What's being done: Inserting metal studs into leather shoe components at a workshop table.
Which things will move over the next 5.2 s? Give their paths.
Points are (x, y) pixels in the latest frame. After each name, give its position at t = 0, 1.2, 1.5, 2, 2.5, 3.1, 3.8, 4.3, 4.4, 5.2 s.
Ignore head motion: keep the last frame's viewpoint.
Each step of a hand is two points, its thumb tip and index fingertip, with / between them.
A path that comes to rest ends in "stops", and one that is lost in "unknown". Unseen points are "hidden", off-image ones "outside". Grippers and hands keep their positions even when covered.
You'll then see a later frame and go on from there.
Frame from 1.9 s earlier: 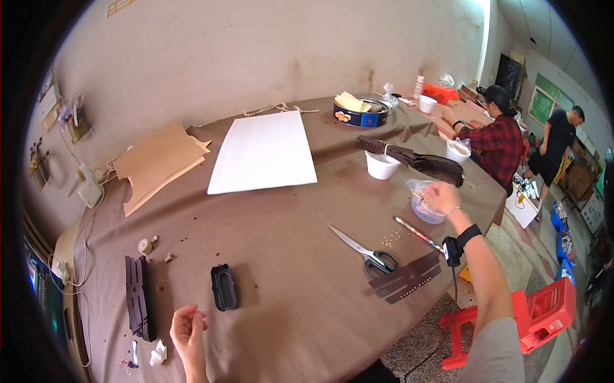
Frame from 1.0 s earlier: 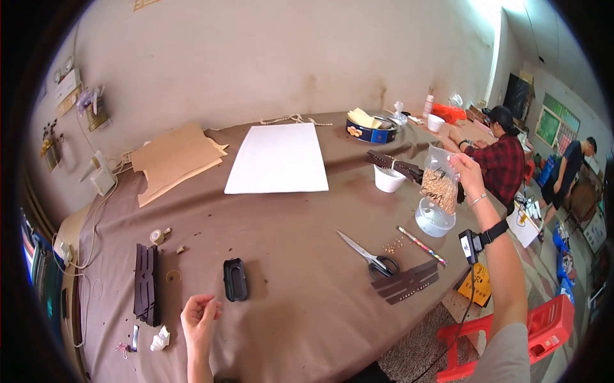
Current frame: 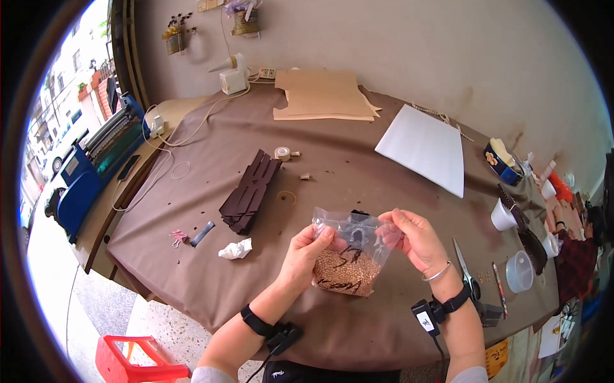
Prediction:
clear plastic bag of gold studs: (349, 255) (345, 262) (348, 249) (323, 232) (321, 230) (318, 224) (320, 240) (320, 257) (320, 259) (330, 254)
small black plastic tray: (359, 226) (359, 226) (359, 226) (359, 226) (359, 226) (382, 224) (373, 229) stops
left hand: (328, 229)/(335, 234) (333, 228)/(342, 232) (317, 217)/(332, 215) (299, 213)/(342, 220) (296, 212)/(330, 215) (291, 206)/(321, 209) (301, 222)/(319, 225) (308, 240)/(298, 233) (309, 242)/(298, 233) (315, 249)/(303, 237)
right hand: (396, 212)/(380, 221) (358, 250)/(361, 253) (366, 218)/(352, 220) (335, 224)/(333, 191) (352, 219)/(349, 209) (399, 241)/(398, 231) (357, 223)/(336, 218) (349, 241)/(335, 237) (348, 243)/(335, 239) (361, 239)/(343, 231)

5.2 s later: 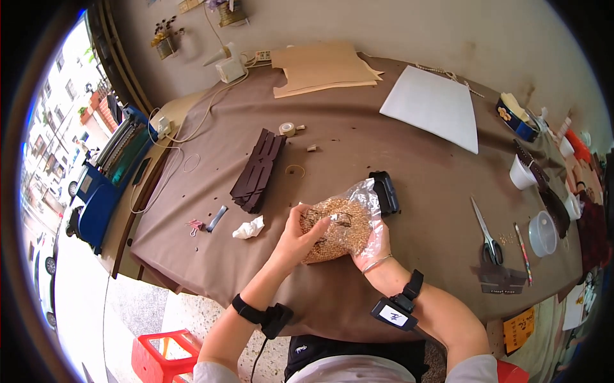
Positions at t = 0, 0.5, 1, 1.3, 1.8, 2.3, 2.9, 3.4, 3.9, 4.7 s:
clear plastic bag of gold studs: (341, 224) (350, 230) (343, 226) (339, 229) (338, 226) (302, 219) (277, 220) (295, 220) (304, 220) (505, 183)
large heap of gold studs: hidden hidden hidden hidden (347, 257) (345, 237) (342, 242) (348, 239) stops
left hand: (324, 220)/(312, 209) (365, 201)/(352, 185) (357, 187)/(355, 188) (345, 186)/(344, 190) (337, 180)/(339, 184) (288, 170)/(288, 171) (255, 179)/(256, 179) (277, 173)/(280, 174) (274, 186)/(281, 180) (273, 263)/(270, 251)
right hand: (372, 205)/(352, 199) (372, 208)/(355, 203) (371, 208)/(354, 203) (374, 206)/(354, 204) (380, 206)/(365, 203) (368, 202)/(347, 202) (342, 235)/(333, 213) (301, 264)/(320, 193) (309, 207)/(306, 200) (513, 169)/(512, 167)

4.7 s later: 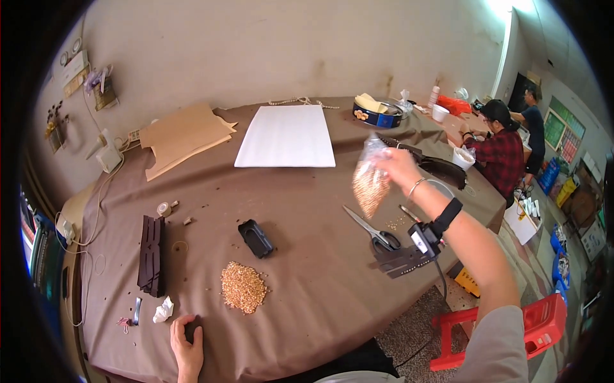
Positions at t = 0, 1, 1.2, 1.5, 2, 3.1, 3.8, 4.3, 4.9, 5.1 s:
clear plastic bag of gold studs: (371, 178) (388, 170) (386, 168) (421, 162) (450, 181) (439, 192) stops
black-handled scissors: (374, 233) (374, 233) (374, 233) (374, 233) (374, 233) (374, 233) (380, 217) (374, 200) stops
dark brown studded leather piece: (401, 260) (401, 260) (401, 260) (401, 260) (401, 260) (401, 260) (401, 260) (401, 260) (398, 235) (399, 235)
right hand: (373, 163)/(372, 162) (402, 152)/(402, 151) (400, 151)/(399, 150) (436, 144)/(435, 140) (463, 166)/(462, 162) (418, 217)/(421, 219) (392, 227)/(399, 227) (390, 201)/(395, 208) (415, 240)/(420, 232) (414, 246)/(419, 240)

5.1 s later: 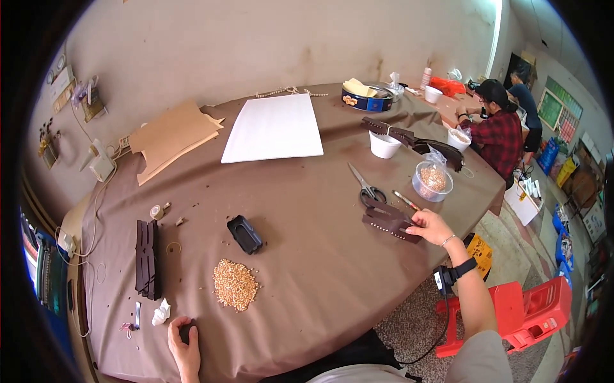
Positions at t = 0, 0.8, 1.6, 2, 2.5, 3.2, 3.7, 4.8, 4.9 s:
dark brown studded leather piece: (391, 221) (324, 272) stops
colorful patterned pencil: (408, 201) (407, 201) (403, 183) (417, 195) stops
left hand: (193, 331)/(187, 323) (194, 331)/(187, 323) (194, 331)/(188, 324) (197, 332)/(190, 324) (200, 334)/(192, 325) (195, 331)/(190, 324) (192, 332)/(187, 325) (174, 323)/(171, 312) (169, 309)/(175, 296)
right hand: (408, 231)/(414, 225) (413, 217)/(416, 212) (390, 196)/(395, 195) (369, 198)/(381, 194) (335, 150)/(336, 155) (396, 198)/(398, 189) (391, 219)/(406, 195) (397, 213)/(391, 204) (391, 216)/(386, 208)

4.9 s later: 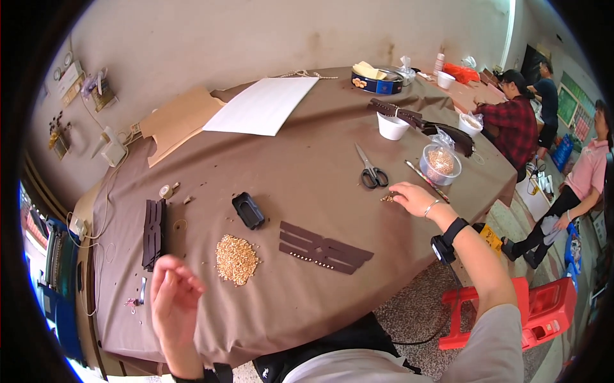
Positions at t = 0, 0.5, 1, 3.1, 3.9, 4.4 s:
left hand: (166, 277)/(173, 265) (265, 210)/(284, 208) (277, 220)/(305, 219) (268, 220)/(295, 219) stops
right hand: (397, 198)/(392, 190) (399, 205)/(384, 197) (396, 207)/(391, 204) (412, 212)/(398, 208) (402, 210)/(403, 208) (396, 228)/(409, 202)

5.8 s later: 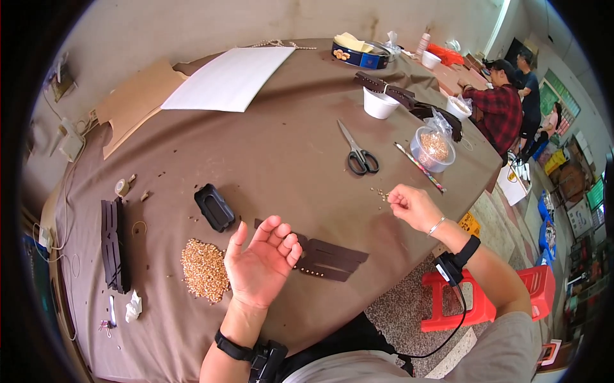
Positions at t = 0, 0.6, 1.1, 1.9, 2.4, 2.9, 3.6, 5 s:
small scatter of gold studs: (381, 195) (376, 192) (374, 196) (374, 196) (384, 193) (373, 199) (350, 211) (321, 222)
right hand: (393, 207)/(394, 203) (388, 209)/(389, 205) (256, 254)/(254, 248) (389, 213)/(392, 210) (396, 202)/(394, 183) unknown

